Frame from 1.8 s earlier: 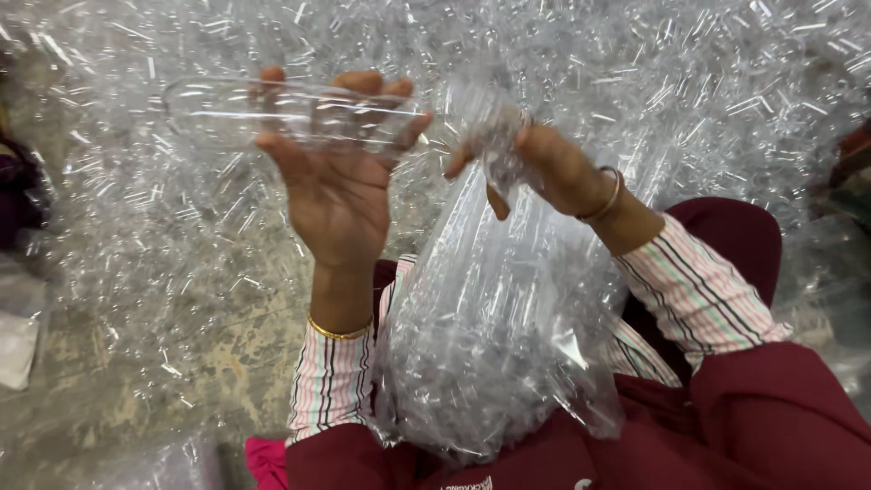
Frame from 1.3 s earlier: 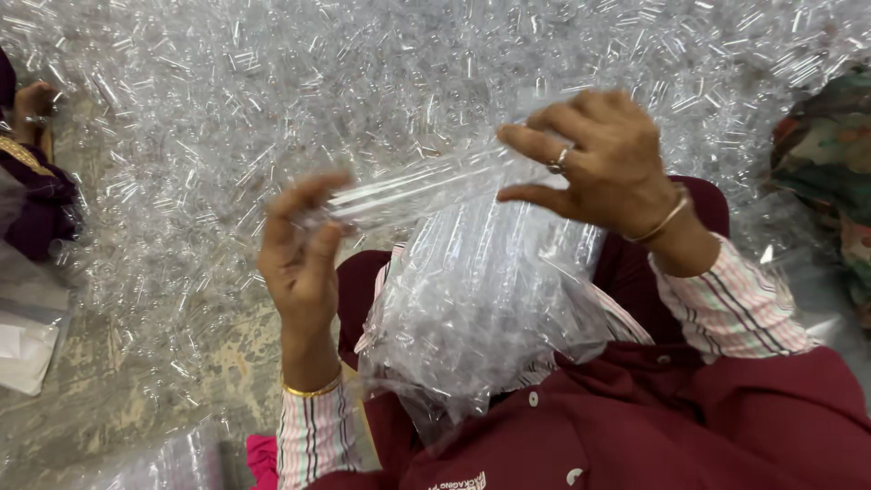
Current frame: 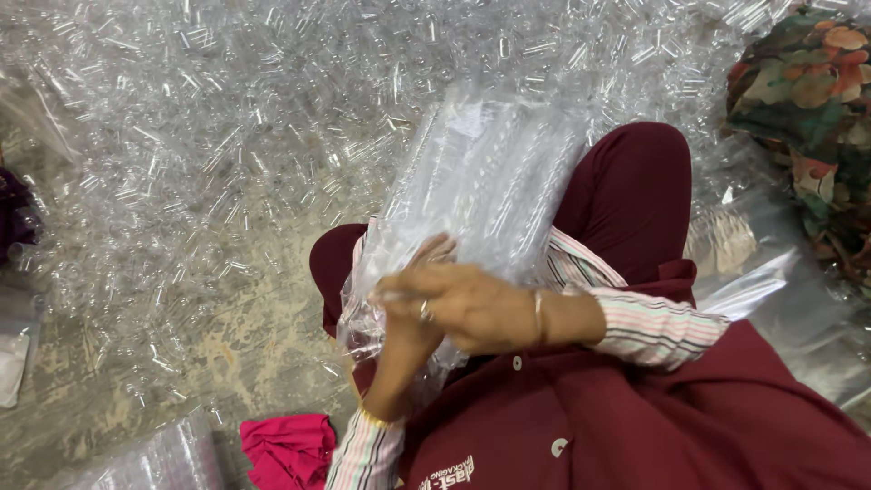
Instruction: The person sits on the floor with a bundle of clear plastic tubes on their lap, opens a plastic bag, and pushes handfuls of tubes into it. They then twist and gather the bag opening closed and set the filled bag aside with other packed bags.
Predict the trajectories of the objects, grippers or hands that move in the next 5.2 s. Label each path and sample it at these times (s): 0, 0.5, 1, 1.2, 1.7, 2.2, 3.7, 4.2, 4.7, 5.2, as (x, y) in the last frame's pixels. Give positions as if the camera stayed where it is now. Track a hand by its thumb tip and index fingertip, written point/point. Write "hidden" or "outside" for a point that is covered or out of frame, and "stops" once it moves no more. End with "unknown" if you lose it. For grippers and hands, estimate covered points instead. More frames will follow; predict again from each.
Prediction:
large plastic-wrapped bundle of clear tubes: (456, 252) (459, 259) (451, 268) (473, 247) stops
clear plastic tube stack: hidden hidden hidden hidden hidden hidden (441, 116) (447, 72) (415, 104) (450, 76)
left hand: (450, 280)/(441, 247) (459, 243)/(448, 231) (361, 268)/(339, 243) (268, 268)/(253, 258) (279, 268)/(301, 267) (352, 164)/(336, 163) (413, 119)/(410, 94) (411, 151)/(395, 123) (408, 118)/(367, 72) (383, 111)/(383, 115)
right hand: (435, 312)/(372, 296) (444, 350)/(385, 327) (479, 320)/(444, 278) (470, 246)/(453, 176) (519, 56)/(528, 17) (485, 75)/(492, 51) (438, 139)/(440, 101) (447, 85)/(446, 54) (428, 123)/(419, 108) (457, 55)/(434, 72)

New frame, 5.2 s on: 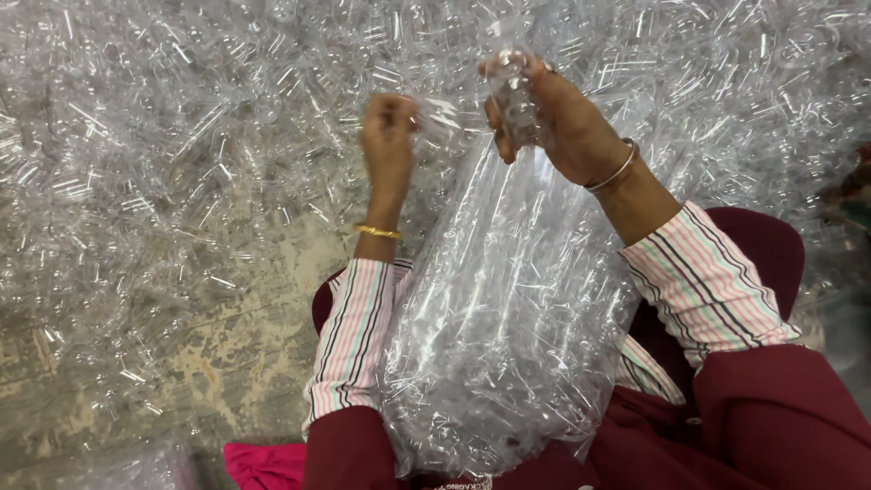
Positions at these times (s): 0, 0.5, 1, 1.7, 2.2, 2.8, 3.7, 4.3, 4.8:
clear plastic tube stack: (514, 98) (489, 103) (502, 110) (519, 98) (520, 96) (535, 90) (526, 85) (384, 130) (454, 222)
left hand: (407, 101)/(407, 104) (401, 88)/(393, 60) (414, 117)/(430, 81) (400, 144)/(381, 128) (456, 148)/(441, 87) (440, 115)/(422, 69) (430, 83)/(405, 34) (307, 135)/(311, 51) (384, 277)/(356, 226)
right hand: (532, 77)/(491, 84) (500, 110)/(484, 121) (534, 82)/(475, 103) (555, 55)/(488, 84) (557, 50)/(490, 76) (576, 48)/(506, 74) (560, 42)/(499, 70) (487, 166)/(465, 173) (495, 228)/(486, 200)

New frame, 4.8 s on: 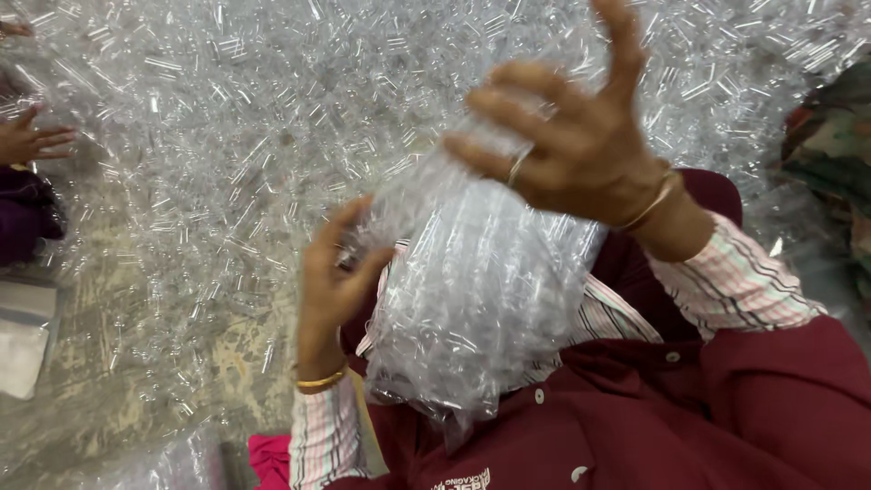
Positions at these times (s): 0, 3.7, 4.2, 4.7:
left hand: (388, 248)/(364, 204) (472, 260)/(467, 243) (474, 263)/(459, 240) (209, 352)/(187, 382)

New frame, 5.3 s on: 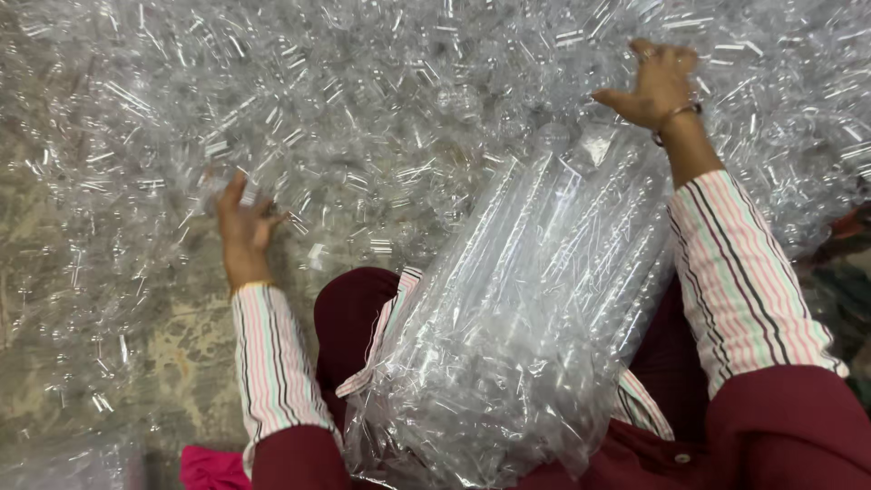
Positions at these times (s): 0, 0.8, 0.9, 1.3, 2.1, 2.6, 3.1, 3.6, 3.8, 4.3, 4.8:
clear plastic tube stack: hidden (575, 106) (557, 122) (513, 156) (482, 165) (482, 171) (502, 177) (558, 145) (559, 147) (535, 137) (473, 199)
left hand: (241, 173)/(224, 179) (418, 123)/(423, 97) (438, 138)/(451, 111) (442, 145)/(458, 126) (489, 172)/(492, 143) (428, 182)/(414, 104) (438, 208)/(419, 96) (467, 121)/(427, 75) (476, 173)/(451, 130) (447, 131)/(445, 138) (467, 142)/(463, 143)
right hand: (595, 101)/(635, 43) (542, 132)/(588, 81) (519, 151)/(545, 79) (503, 178)/(513, 128) (485, 207)/(471, 176) (498, 207)/(485, 151) (510, 191)/(490, 170) (595, 140)/(541, 113) (603, 133)/(536, 117) (551, 129)/(524, 113) (479, 230)/(474, 179)

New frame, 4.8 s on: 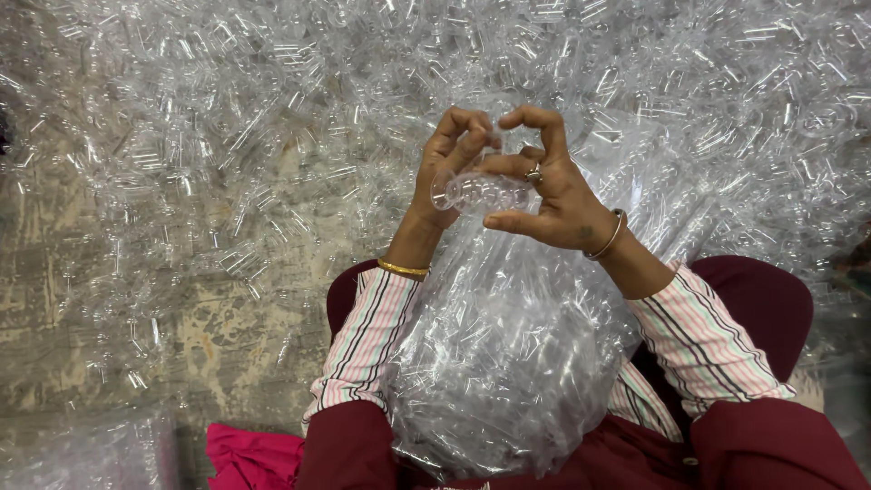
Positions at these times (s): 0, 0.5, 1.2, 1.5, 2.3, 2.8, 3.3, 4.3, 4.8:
clear plastic tube stack: (483, 193) (512, 178) (493, 181) (553, 144) (519, 127) (554, 128) (578, 133) (569, 127) (541, 131)
left hand: (479, 136)/(475, 136) (478, 152)/(454, 123) (515, 233)/(487, 94) (466, 150)/(459, 110) (448, 157)/(435, 122) (513, 187)/(485, 116) (437, 129)/(419, 93) (452, 200)/(450, 151) (403, 109)/(413, 67)
right hand: (488, 225)/(484, 173) (521, 196)/(516, 139) (524, 199)/(501, 178) (590, 135)/(530, 142) (526, 132)/(514, 113) (587, 98)/(523, 111) (628, 92)/(563, 109) (612, 89)/(545, 103) (573, 109)/(520, 115)

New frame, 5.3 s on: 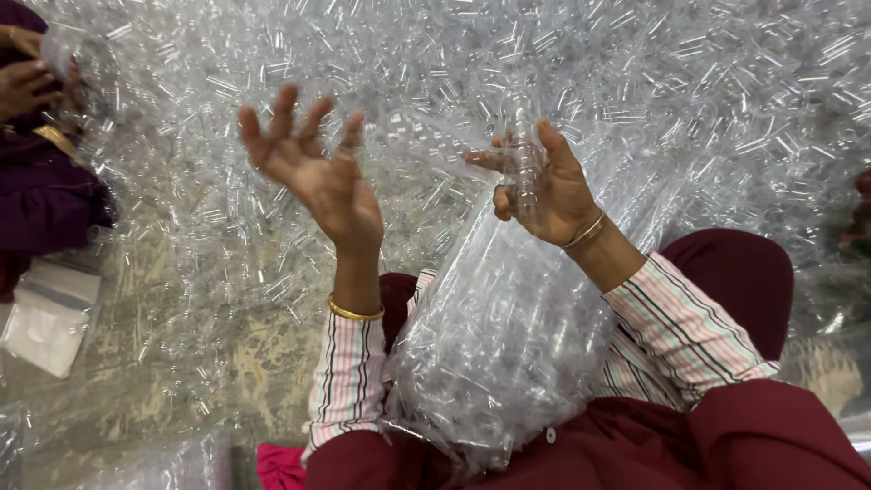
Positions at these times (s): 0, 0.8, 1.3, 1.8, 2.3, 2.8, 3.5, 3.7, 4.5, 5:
clear plastic bag of tubes: (544, 259) (544, 259) (544, 259) (544, 259) (552, 258) (543, 253) (542, 269) (587, 288) (740, 357) (830, 307)
clear plastic tube stack: (524, 157) (406, 242) (454, 281) (452, 345) hidden hidden hidden hidden hidden hidden
left hand: (373, 159)/(287, 103) (325, 264)/(250, 169) (433, 326)/(417, 279) (390, 388)/(374, 346) (436, 370)/(412, 335) (435, 259)/(419, 249) (406, 268)/(402, 253) (412, 287)/(401, 267) (494, 423)/(494, 382) (672, 349)/(620, 154)
right hand: (550, 119)/(495, 141) (494, 277)/(484, 226) (446, 366)/(432, 370) (577, 245)/(538, 238) (489, 319)/(422, 299) (469, 393)/(406, 388) (663, 335)/(632, 304) (734, 396)/(774, 295) outside outside

